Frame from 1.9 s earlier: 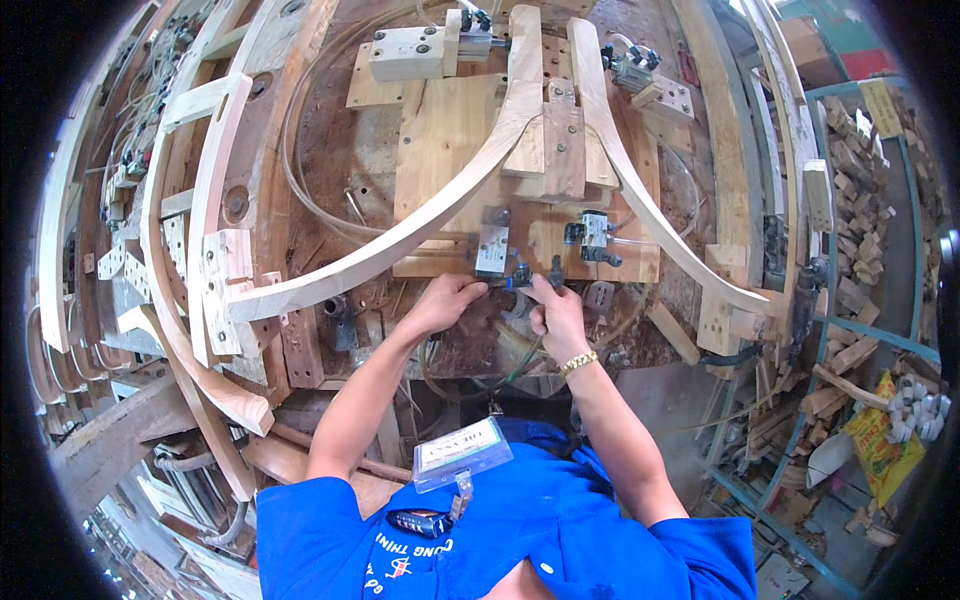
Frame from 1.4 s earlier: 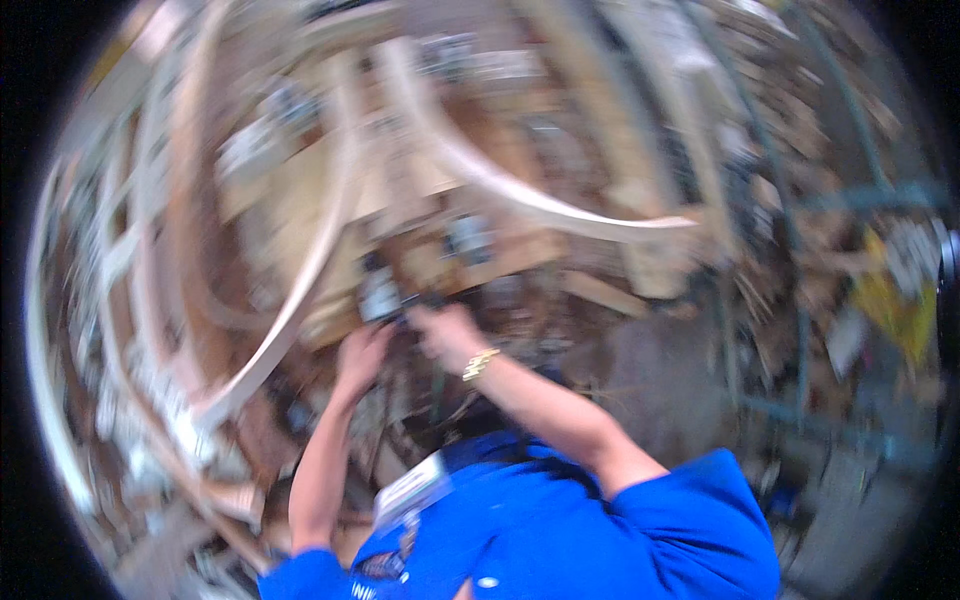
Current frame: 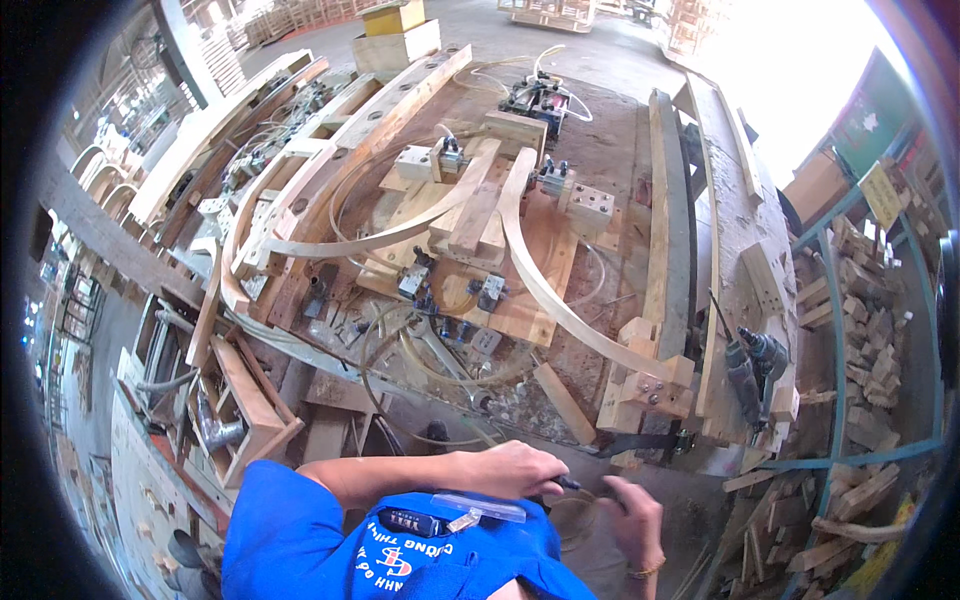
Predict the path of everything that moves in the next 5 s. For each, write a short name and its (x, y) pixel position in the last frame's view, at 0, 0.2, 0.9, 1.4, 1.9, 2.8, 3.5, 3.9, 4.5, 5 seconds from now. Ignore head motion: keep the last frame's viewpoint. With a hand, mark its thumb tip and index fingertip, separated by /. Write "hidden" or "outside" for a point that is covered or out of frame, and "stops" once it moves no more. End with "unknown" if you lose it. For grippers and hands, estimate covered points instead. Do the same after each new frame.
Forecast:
curved wooden chair leg: (530, 273) (530, 273) (530, 273) (530, 273) (530, 273) (530, 273) (530, 273) (530, 273) (523, 250) (520, 248)
curved wooden chair leg: (420, 223) (420, 223) (420, 223) (420, 223) (420, 223) (420, 223) (420, 223) (420, 223) (417, 228) (438, 232)
air hose with black coupler: (570, 483) (545, 493) (575, 506) (562, 429) (548, 466) (537, 436) (516, 490) (595, 512) hidden hidden
left hand: (556, 496)/(552, 478) (522, 501)/(520, 482) (438, 427)/(431, 418) (565, 423)/(569, 411) (490, 304)/(486, 289) (517, 414)/(527, 416) (500, 494)/(494, 485) (525, 441)/(527, 426) (435, 222)/(427, 210) (469, 218)/(453, 213)
right hand: (603, 503)/(612, 484) (537, 505)/(544, 480) (552, 506)/(565, 498) (532, 432)/(534, 428) (528, 460)/(528, 458) (519, 443)/(533, 427) (501, 501)/(507, 479) (583, 513)/(590, 501) (531, 282)/(552, 244) (527, 278)/(533, 234)

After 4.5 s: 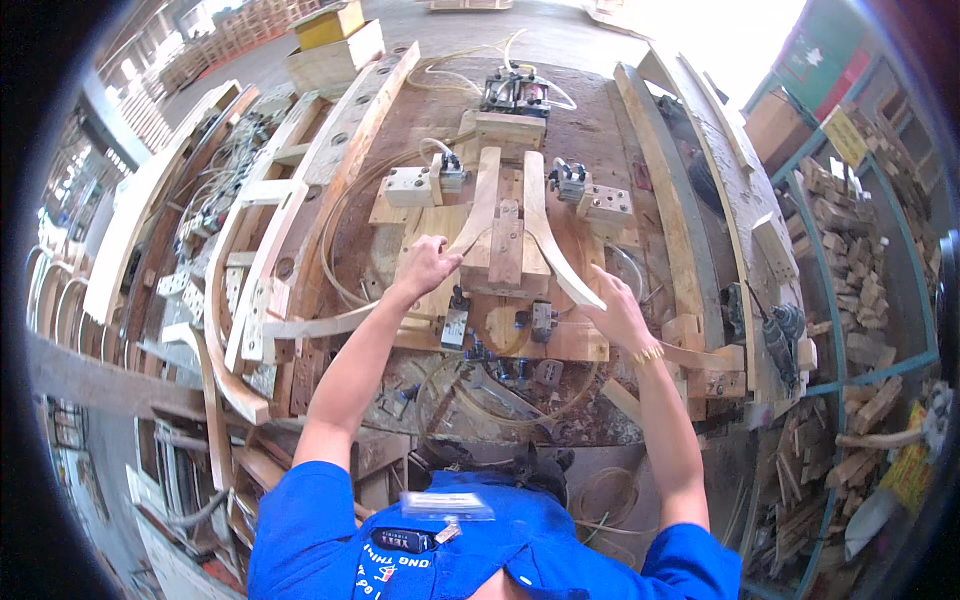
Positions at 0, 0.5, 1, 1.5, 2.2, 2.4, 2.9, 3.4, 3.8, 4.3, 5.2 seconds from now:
curved wooden chair leg: (562, 270) (551, 260) (547, 249) (555, 259) stops
left hand: (460, 258)/(442, 243) (487, 242)/(460, 236) (483, 251)/(453, 242) (488, 253)/(454, 238) (490, 252)/(457, 237) (490, 252)/(455, 237) (491, 252)/(453, 235) (492, 251)/(455, 236) (484, 246)/(460, 239) stops
right hand: (585, 305)/(597, 261) (564, 295)/(559, 246) (564, 299)/(560, 251) (563, 321)/(566, 312) (451, 300)/(454, 284) (493, 328)/(497, 307) (539, 326)/(544, 317) (540, 332)/(550, 318) (457, 300)/(463, 289) (454, 307)/(458, 300) (452, 307)/(454, 297)

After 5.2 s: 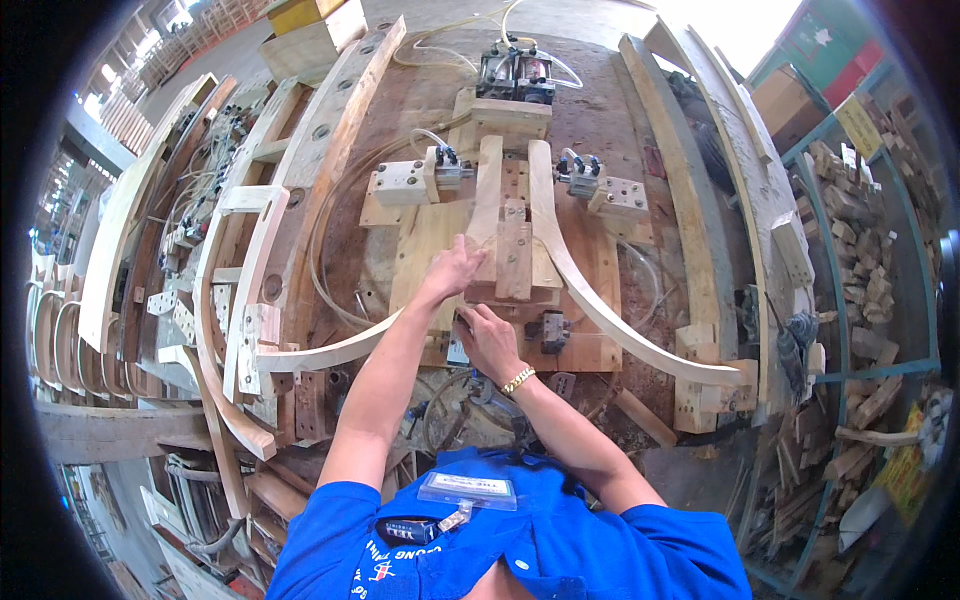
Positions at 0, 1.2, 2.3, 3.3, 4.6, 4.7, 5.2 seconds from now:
right hand: (456, 321)/(458, 310) (456, 312)/(457, 302) (458, 334)/(459, 313) (462, 329)/(461, 304) (515, 273)/(535, 247) (511, 277)/(532, 252) (511, 280)/(529, 260)

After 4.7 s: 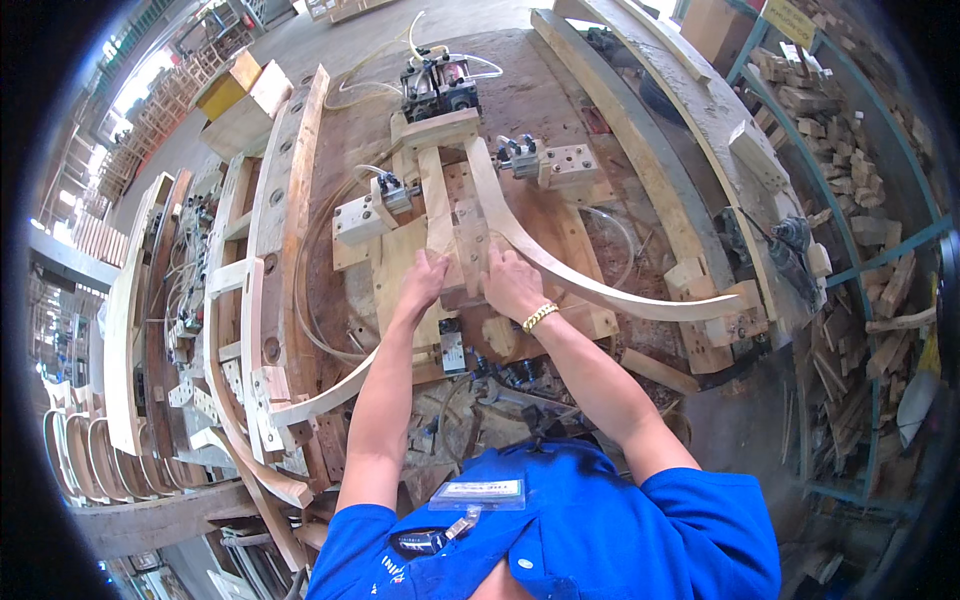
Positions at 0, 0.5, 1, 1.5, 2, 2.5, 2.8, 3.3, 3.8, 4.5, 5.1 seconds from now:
left hand: (447, 255)/(424, 253) (446, 255)/(426, 253) (450, 255)/(430, 260) (451, 256)/(428, 258) (450, 265)/(427, 266) (446, 276)/(424, 273) (446, 274)/(425, 269) (447, 274)/(424, 270) (448, 266)/(427, 263) (447, 255)/(424, 250) (449, 256)/(427, 257)
right hand: (483, 275)/(497, 245) (483, 277)/(495, 254) (486, 226)/(490, 196) (488, 232)/(495, 206) (510, 232)/(506, 205) (503, 243)/(493, 212) (513, 250)/(496, 221) (503, 247)/(495, 220) (535, 276)/(529, 249) (580, 297)/(571, 265) (535, 322)/(540, 317)

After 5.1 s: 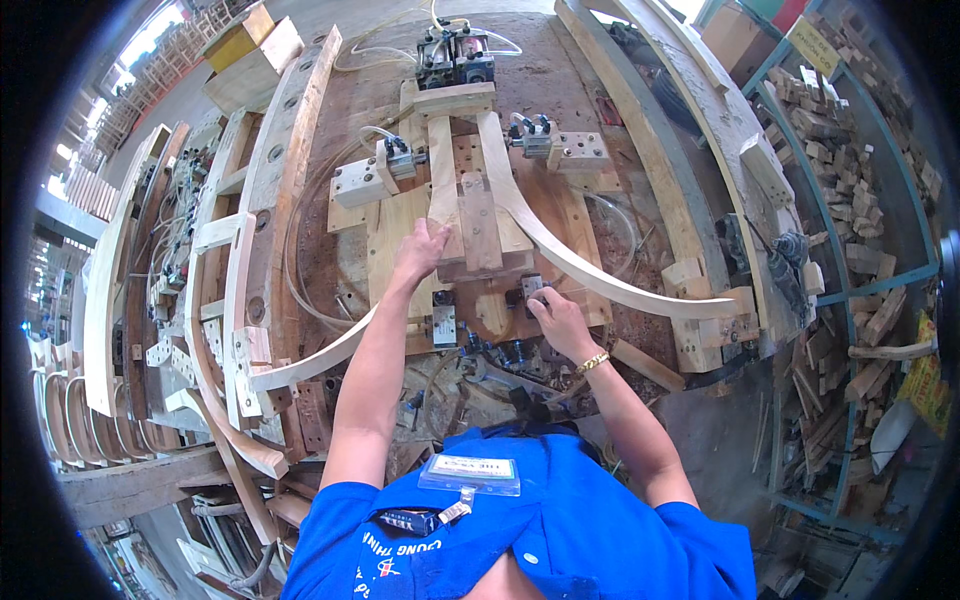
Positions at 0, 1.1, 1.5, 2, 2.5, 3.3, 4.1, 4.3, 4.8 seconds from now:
curved wooden chair leg: (540, 237) (540, 237) (540, 237) (528, 205) (476, 297) (481, 334) (504, 377) (514, 391) (544, 378)
left hand: (449, 227)/(425, 227) (449, 227)/(427, 228) (448, 227)/(423, 226) (450, 197)/(430, 188) (402, 275)/(404, 217) (366, 333)/(369, 289) (413, 467)/(409, 436) (413, 477)/(412, 464) (426, 465)/(415, 424)
right hand: (531, 303)/(536, 299) (518, 289)/(520, 282) (543, 289)/(543, 275) (565, 261)/(558, 201) (596, 319)/(555, 269) (586, 351)/(540, 317) (644, 279)/(621, 256) (641, 285)/(618, 267) (640, 286)/(612, 269)

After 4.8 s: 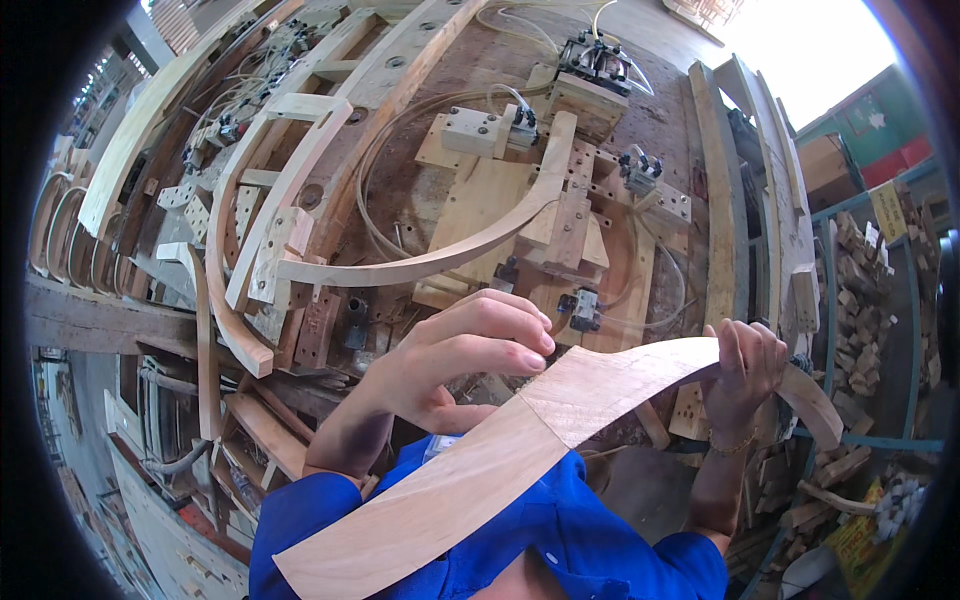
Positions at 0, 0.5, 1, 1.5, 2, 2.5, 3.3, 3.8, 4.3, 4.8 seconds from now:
curved wooden chair leg: (615, 382) (601, 367) (583, 343) (630, 259) (625, 295) (608, 325) (520, 296) (582, 268) (613, 246) (607, 247)
curved wooden chair leg: (495, 235) (495, 235) (495, 235) (495, 235) (495, 235) (495, 235) (495, 235) (495, 235) (532, 204) (527, 208)
left hand: (518, 424)/(545, 377) (511, 411)/(531, 358) (528, 324)/(523, 262) (532, 281)/(540, 267) (561, 257)/(558, 228) (555, 253)/(566, 223) (478, 226)/(502, 212) (496, 214)/(514, 206) (527, 204)/(514, 188) (538, 203)/(516, 191)
right hand: (715, 339)/(714, 316) (693, 344)/(680, 308) (636, 399)/(631, 337) (639, 314)/(651, 259) (644, 384)/(657, 306) (639, 431)/(647, 351) (576, 386)/(572, 325) (608, 355)/(618, 293) (621, 296)/(632, 250) (613, 301)/(622, 253)

